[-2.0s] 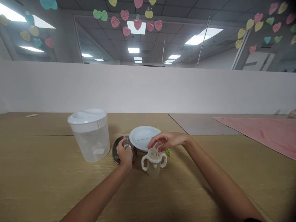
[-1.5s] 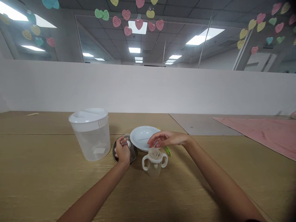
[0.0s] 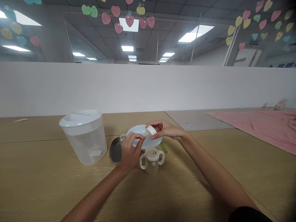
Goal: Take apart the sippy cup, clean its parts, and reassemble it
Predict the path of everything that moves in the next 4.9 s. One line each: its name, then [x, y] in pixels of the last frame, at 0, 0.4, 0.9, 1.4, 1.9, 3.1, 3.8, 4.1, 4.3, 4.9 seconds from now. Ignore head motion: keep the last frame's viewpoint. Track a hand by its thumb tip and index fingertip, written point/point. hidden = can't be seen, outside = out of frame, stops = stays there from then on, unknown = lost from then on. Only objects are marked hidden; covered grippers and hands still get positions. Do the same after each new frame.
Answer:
white collar with spout: [151, 131] [154, 126] [148, 147] [150, 148] [150, 149] [150, 148] [150, 145] stops
left hand: [142, 138]/[144, 140] [146, 145]/[142, 133] [155, 160]/[144, 142] [155, 159]/[144, 145] [155, 158]/[145, 146] [155, 158]/[146, 144] [156, 157]/[147, 141] [155, 158]/[148, 144] [136, 145]/[135, 139] [124, 141]/[124, 137]
right hand: [151, 139]/[146, 129] [154, 135]/[152, 124] [152, 158]/[143, 149] [152, 148]/[149, 146] [154, 151]/[156, 149] [153, 154]/[145, 145] [147, 151]/[147, 143] [146, 152]/[147, 144] [145, 153]/[148, 147] [144, 153]/[148, 147]

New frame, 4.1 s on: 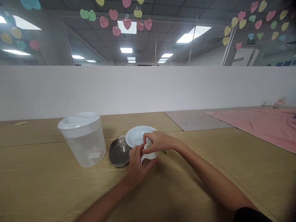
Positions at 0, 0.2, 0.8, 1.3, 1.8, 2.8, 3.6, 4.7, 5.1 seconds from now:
clear dome cap: [123, 142] [123, 142] [122, 141] [139, 131] [145, 130] [150, 142] stops
left hand: [154, 159]/[147, 145] [134, 146]/[134, 140] [123, 142]/[123, 138] [140, 138]/[132, 134] [150, 152]/[139, 134] [152, 157]/[146, 143] [152, 156]/[148, 143] [156, 162]/[148, 144] [156, 162]/[147, 147]
right hand: [145, 153]/[146, 145] [143, 154]/[146, 147] [143, 154]/[147, 148] [140, 140]/[139, 126] [146, 139]/[145, 126] [154, 154]/[147, 141] [155, 154]/[147, 140] [157, 155]/[148, 141] [157, 156]/[148, 141]

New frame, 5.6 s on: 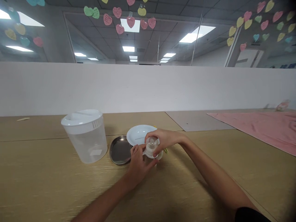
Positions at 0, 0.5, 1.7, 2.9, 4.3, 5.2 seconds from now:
white collar with spout: [152, 149] [152, 149] [152, 149] [151, 146] [147, 134] [155, 127]
clear weighted straw insert: hidden hidden hidden hidden [144, 139] [148, 133]
clear dome cap: [153, 143] [153, 142] [149, 137] hidden hidden hidden
left hand: [157, 159]/[148, 148] [157, 161]/[149, 147] [156, 159]/[149, 143] [156, 159]/[149, 142] [140, 146]/[145, 145] [140, 146]/[144, 146]
right hand: [156, 156]/[147, 145] [156, 155]/[146, 144] [150, 138]/[143, 136] [151, 139]/[149, 138] [150, 129]/[150, 128] [157, 121]/[155, 122]

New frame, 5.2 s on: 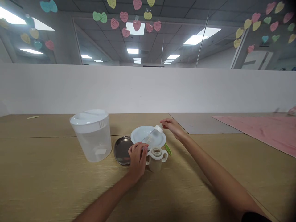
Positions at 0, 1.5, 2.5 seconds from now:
white collar with spout: [159, 128] [155, 134] [143, 146]
left hand: [145, 147]/[149, 147] [146, 148]/[149, 145] [145, 148]/[142, 139]
right hand: [161, 123]/[160, 123] [155, 126]/[155, 127] [142, 143]/[140, 142]

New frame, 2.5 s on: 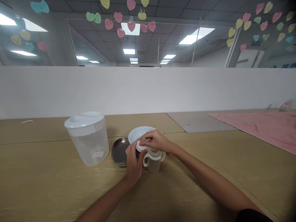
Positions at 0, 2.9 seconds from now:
translucent pitcher with white lid: [88, 138] [103, 136]
left hand: [143, 149]/[140, 140] [102, 114]/[93, 122]
right hand: [140, 144]/[137, 142] [176, 141]/[173, 141]

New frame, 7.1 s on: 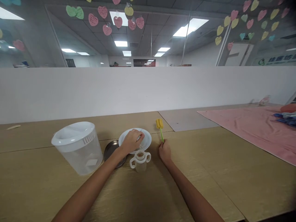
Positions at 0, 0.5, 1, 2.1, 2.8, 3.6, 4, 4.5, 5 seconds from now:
clear weighted straw insert: [138, 133] [138, 131] [138, 129] [115, 158] [114, 164] stops
clear dome cap: hidden hidden hidden hidden [134, 136] [131, 136] [119, 133] [112, 147] [115, 146]
yellow sponge brush with green handle: [161, 133] [154, 133] [155, 132] [150, 134] [149, 135] [144, 143] [149, 135] [147, 137] [147, 137]
left hand: [141, 135]/[141, 139] [143, 140]/[141, 142] [139, 131]/[139, 131] [113, 148]/[114, 145] [135, 136]/[133, 133] [133, 134]/[135, 131] [120, 136]/[122, 129] [115, 148]/[120, 140] [138, 142]/[137, 140]
right hand: [163, 143]/[161, 142] [160, 140]/[158, 143] [160, 140]/[158, 145] [156, 142]/[156, 148] [155, 142]/[156, 148] [152, 149]/[154, 155] [157, 143]/[156, 148] [155, 144]/[154, 148] [154, 144]/[154, 148]

